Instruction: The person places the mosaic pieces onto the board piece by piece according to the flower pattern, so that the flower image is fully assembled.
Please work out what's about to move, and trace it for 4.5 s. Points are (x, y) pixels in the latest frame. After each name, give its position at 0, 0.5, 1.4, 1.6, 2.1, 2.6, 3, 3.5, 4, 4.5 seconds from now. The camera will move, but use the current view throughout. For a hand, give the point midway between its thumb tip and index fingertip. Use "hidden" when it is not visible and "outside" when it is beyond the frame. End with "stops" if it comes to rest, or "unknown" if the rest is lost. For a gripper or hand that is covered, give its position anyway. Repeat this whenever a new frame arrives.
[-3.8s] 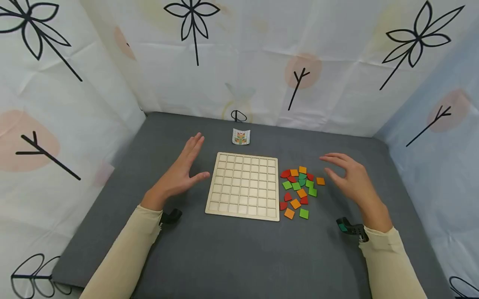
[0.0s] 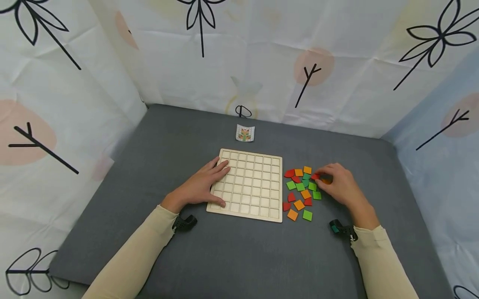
red quarter-circle mosaic tile: (315, 177) (310, 172) (290, 166) (288, 166) (282, 165) (274, 162) (269, 162) (263, 163) (259, 166) (258, 167)
right hand: (316, 179) (311, 174) (291, 169) (288, 169) (282, 167) (275, 163) (269, 163) (262, 165) (258, 167) (258, 169)

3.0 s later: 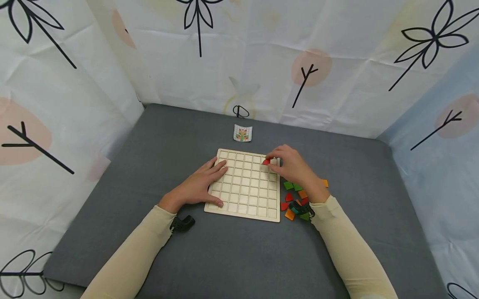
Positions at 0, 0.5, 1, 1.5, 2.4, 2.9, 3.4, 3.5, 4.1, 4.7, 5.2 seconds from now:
red quarter-circle mosaic tile: (266, 162) (260, 163) (257, 166) stops
right hand: (267, 163) (260, 165) (256, 167) (255, 169) (273, 163) (289, 163) (291, 170) (290, 171) (289, 172) stops

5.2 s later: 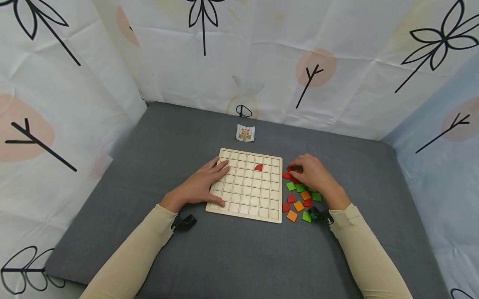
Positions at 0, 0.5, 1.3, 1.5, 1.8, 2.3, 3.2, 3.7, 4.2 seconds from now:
red triangular mosaic tile: (290, 169) (290, 169) (290, 168) (289, 168) (289, 166) (282, 163) (265, 159) (258, 161) (254, 162)
right hand: (289, 171) (289, 171) (289, 171) (288, 171) (287, 169) (281, 166) (263, 162) (257, 164) (252, 166)

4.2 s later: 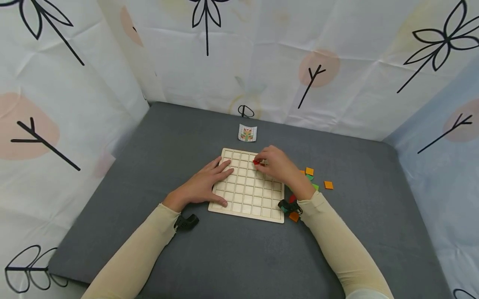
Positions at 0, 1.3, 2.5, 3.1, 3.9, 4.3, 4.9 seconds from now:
right hand: (254, 166) (249, 166) (261, 161) (284, 158) (287, 175) (287, 177) (291, 169)

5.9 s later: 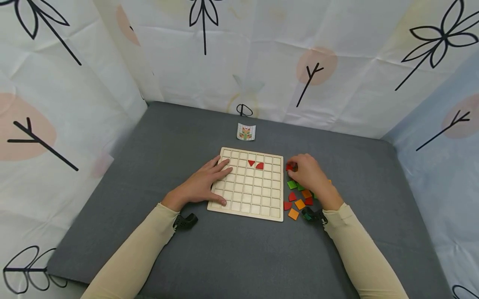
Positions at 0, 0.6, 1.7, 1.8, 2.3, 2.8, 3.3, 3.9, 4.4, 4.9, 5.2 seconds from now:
red quarter-circle mosaic tile: (290, 167) (289, 164) (274, 159) (272, 159) (264, 158) (257, 158) (250, 159) (244, 160) (242, 161) stops
right hand: (287, 169) (286, 166) (272, 162) (270, 161) (261, 160) (254, 160) (247, 161) (241, 161) (239, 163) stops

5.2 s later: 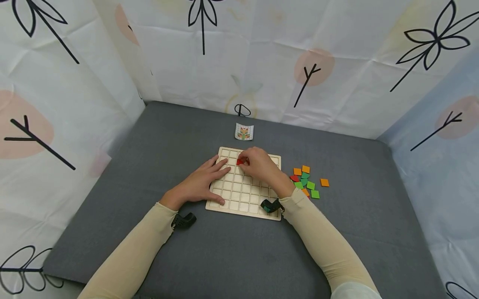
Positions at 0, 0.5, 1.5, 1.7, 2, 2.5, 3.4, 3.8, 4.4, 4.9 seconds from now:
right hand: (238, 165) (242, 162) (277, 156) (285, 157) (292, 159) (299, 162) (300, 169) (298, 173) stops

